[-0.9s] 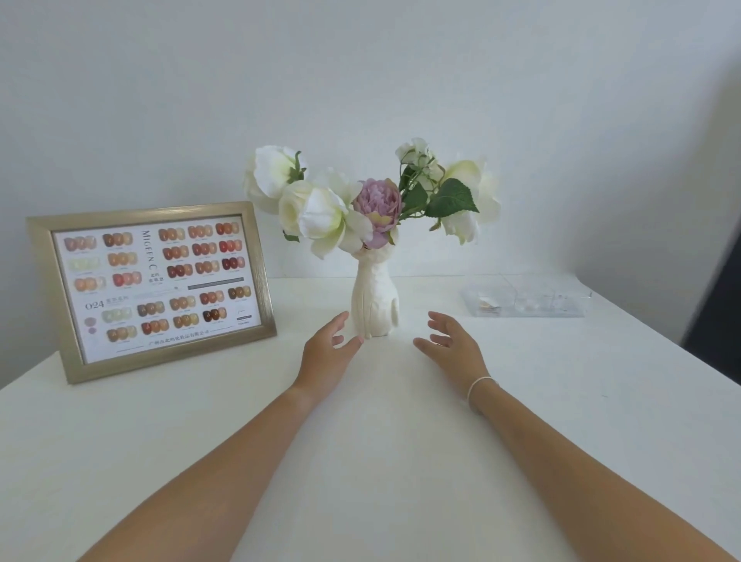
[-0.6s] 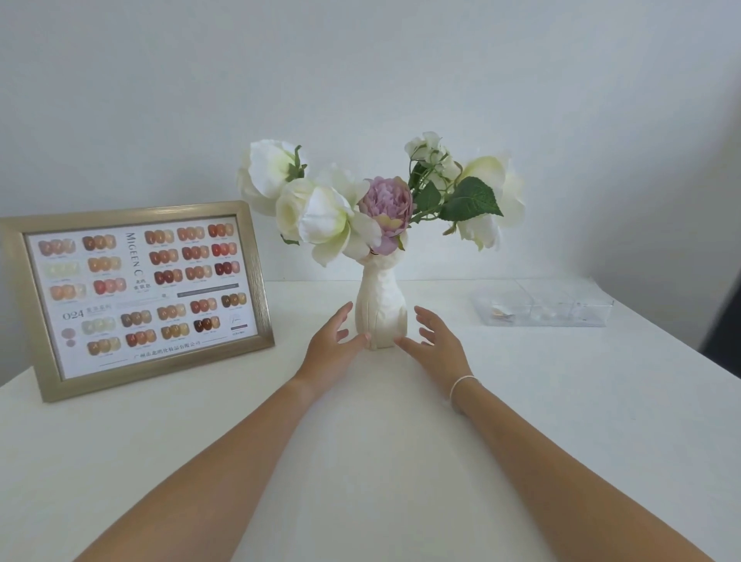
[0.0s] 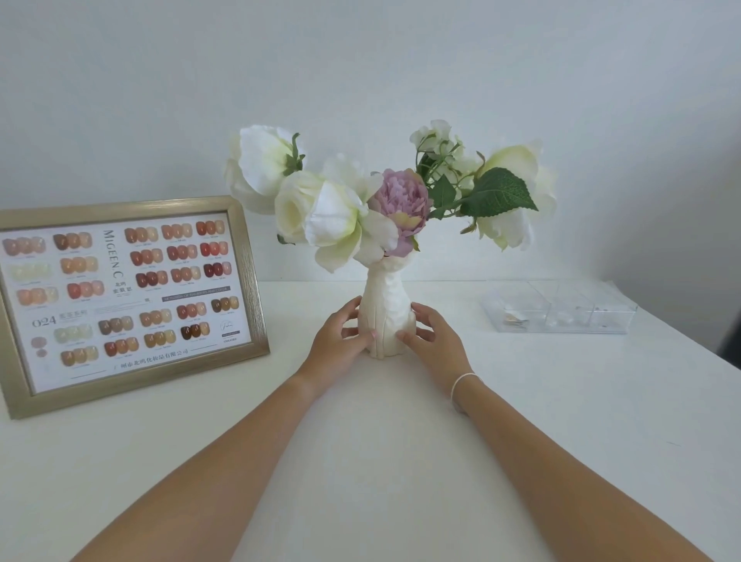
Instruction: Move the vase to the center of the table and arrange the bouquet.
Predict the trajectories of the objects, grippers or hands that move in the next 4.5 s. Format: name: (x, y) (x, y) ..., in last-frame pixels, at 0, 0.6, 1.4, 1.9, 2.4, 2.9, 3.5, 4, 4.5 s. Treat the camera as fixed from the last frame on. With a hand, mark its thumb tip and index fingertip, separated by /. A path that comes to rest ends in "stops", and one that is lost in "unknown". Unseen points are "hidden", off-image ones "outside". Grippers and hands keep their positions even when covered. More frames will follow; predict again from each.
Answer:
white ceramic vase: (386, 311) (388, 308) (384, 277) stops
bouquet of white and purple flowers: (388, 202) (390, 198) (387, 186) (389, 186) (390, 184) (391, 183) stops
left hand: (377, 331)/(370, 297) (386, 325)/(370, 292) (382, 290)/(369, 266) (363, 269)/(343, 242) (377, 216)/(346, 185) (381, 195)/(362, 177) (384, 189)/(370, 172) (329, 204)/(300, 194) (350, 181)/(335, 158)
right hand: (400, 330)/(406, 303) (397, 323)/(406, 297) (394, 290)/(400, 270) (408, 279)/(422, 258) (447, 216)/(447, 216) (432, 187)/(424, 186) (427, 201)/(422, 202) (453, 211)/(456, 207) (453, 196)/(448, 194)

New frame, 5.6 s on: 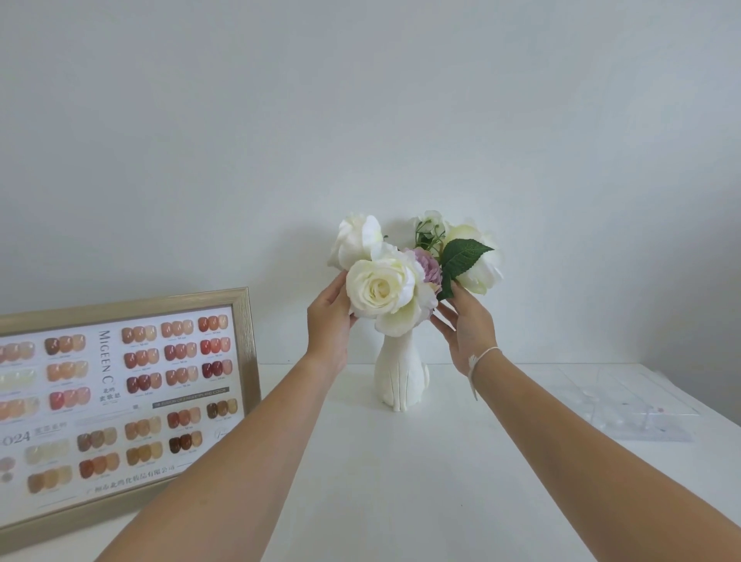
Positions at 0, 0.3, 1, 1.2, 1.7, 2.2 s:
left hand: (361, 286)/(365, 269) (339, 264)/(358, 266) (365, 276)/(361, 253) (377, 280)/(371, 252) (357, 288)/(359, 270) (348, 365)/(346, 348)
right hand: (446, 284)/(437, 278) (463, 284)/(454, 285) (476, 276)/(500, 263) (460, 277)/(469, 262) (467, 293)/(486, 275) (457, 361)/(470, 342)

